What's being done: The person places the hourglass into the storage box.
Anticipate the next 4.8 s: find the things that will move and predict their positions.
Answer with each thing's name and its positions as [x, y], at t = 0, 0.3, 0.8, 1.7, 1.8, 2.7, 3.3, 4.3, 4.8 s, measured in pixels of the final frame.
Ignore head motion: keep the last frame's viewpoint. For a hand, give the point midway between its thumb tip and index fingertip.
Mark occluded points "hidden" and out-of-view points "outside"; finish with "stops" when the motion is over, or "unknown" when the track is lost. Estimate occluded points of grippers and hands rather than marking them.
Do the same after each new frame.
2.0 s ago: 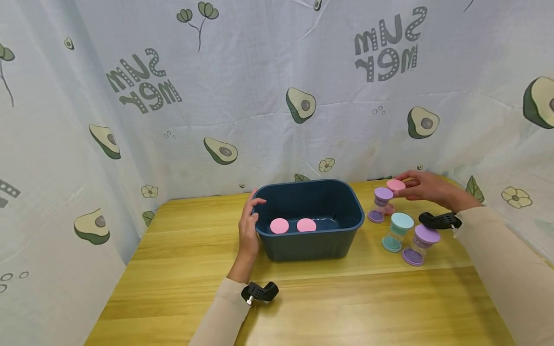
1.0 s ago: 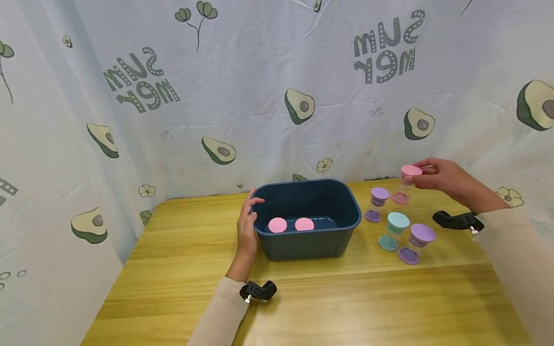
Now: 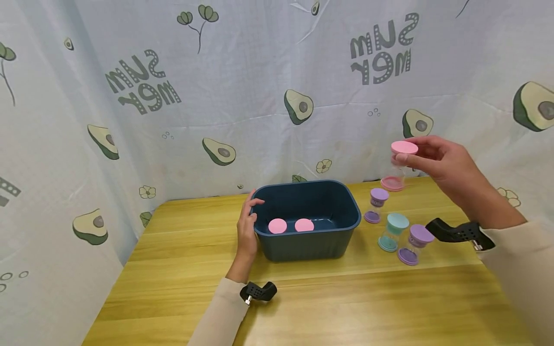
pink hourglass: [398, 166] [379, 173] [349, 188] [341, 204] [340, 207] [331, 219] stops
right hand: [416, 153] [394, 160] [361, 174] [351, 193] [350, 196] [340, 215] [343, 216] [344, 221] [344, 222]

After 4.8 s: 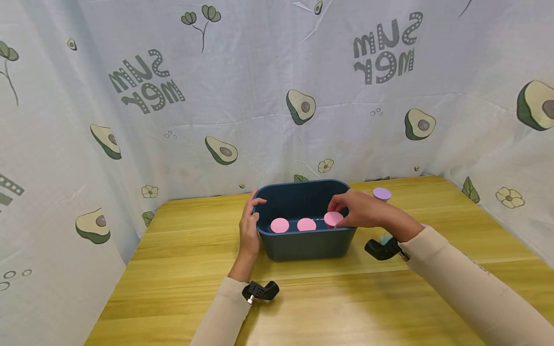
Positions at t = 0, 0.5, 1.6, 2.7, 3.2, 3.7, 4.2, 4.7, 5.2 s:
right hand: [343, 222] [343, 221] [343, 223] [349, 207] [369, 214] [392, 218] [412, 217] [422, 218] [425, 221]

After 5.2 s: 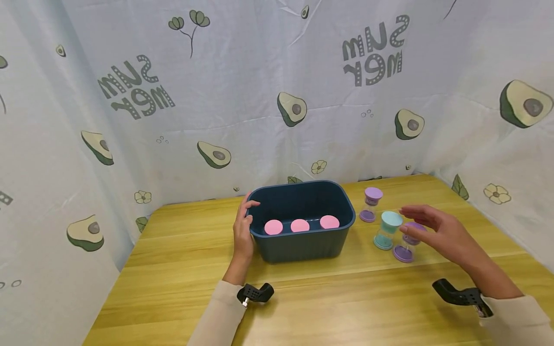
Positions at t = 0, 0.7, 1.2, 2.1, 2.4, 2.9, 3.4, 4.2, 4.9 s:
purple hourglass: [409, 242] [409, 241] [404, 244] [407, 252] [404, 253] [386, 243] [370, 230] [323, 211] [292, 202]
right hand: [415, 220] [421, 229] [421, 233] [429, 234] [426, 232] [414, 220] [396, 199] [351, 179] [313, 175]

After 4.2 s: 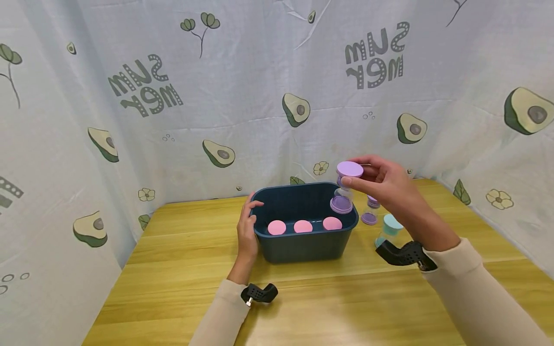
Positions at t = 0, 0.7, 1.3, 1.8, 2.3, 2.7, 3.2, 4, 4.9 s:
purple hourglass: [345, 187] [311, 186] [291, 191] [277, 197] [275, 202] [274, 205] [276, 209] stops
right hand: [358, 174] [320, 171] [298, 178] [285, 185] [282, 192] [280, 196] [284, 203] [286, 209] [284, 210]

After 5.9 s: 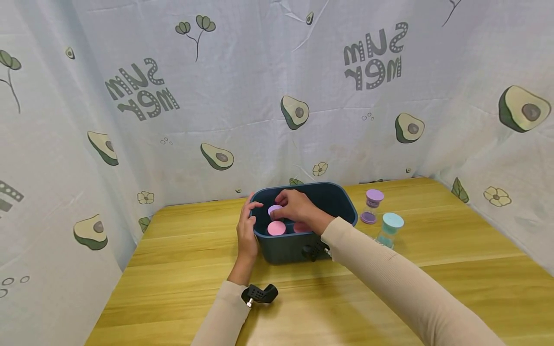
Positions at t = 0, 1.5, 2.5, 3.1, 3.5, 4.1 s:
right hand: [283, 209] [323, 198] [391, 194] [406, 192] [408, 196] [409, 204]

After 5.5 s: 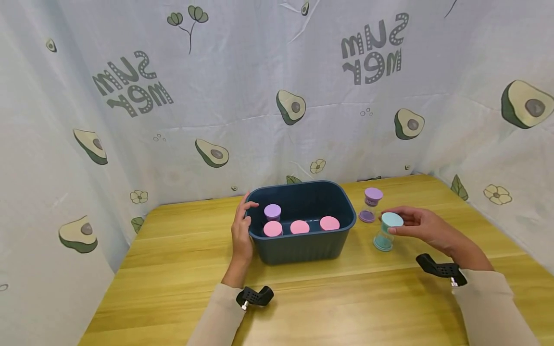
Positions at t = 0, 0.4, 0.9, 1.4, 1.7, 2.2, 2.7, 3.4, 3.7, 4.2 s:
teal hourglass: [388, 232] [387, 232] [386, 230] [384, 222] [384, 216] [388, 210] [383, 209] [377, 190] [367, 181] [339, 178]
right hand: [400, 222] [401, 222] [399, 219] [399, 211] [402, 205] [405, 199] [397, 195] [392, 175] [381, 166] [351, 163]

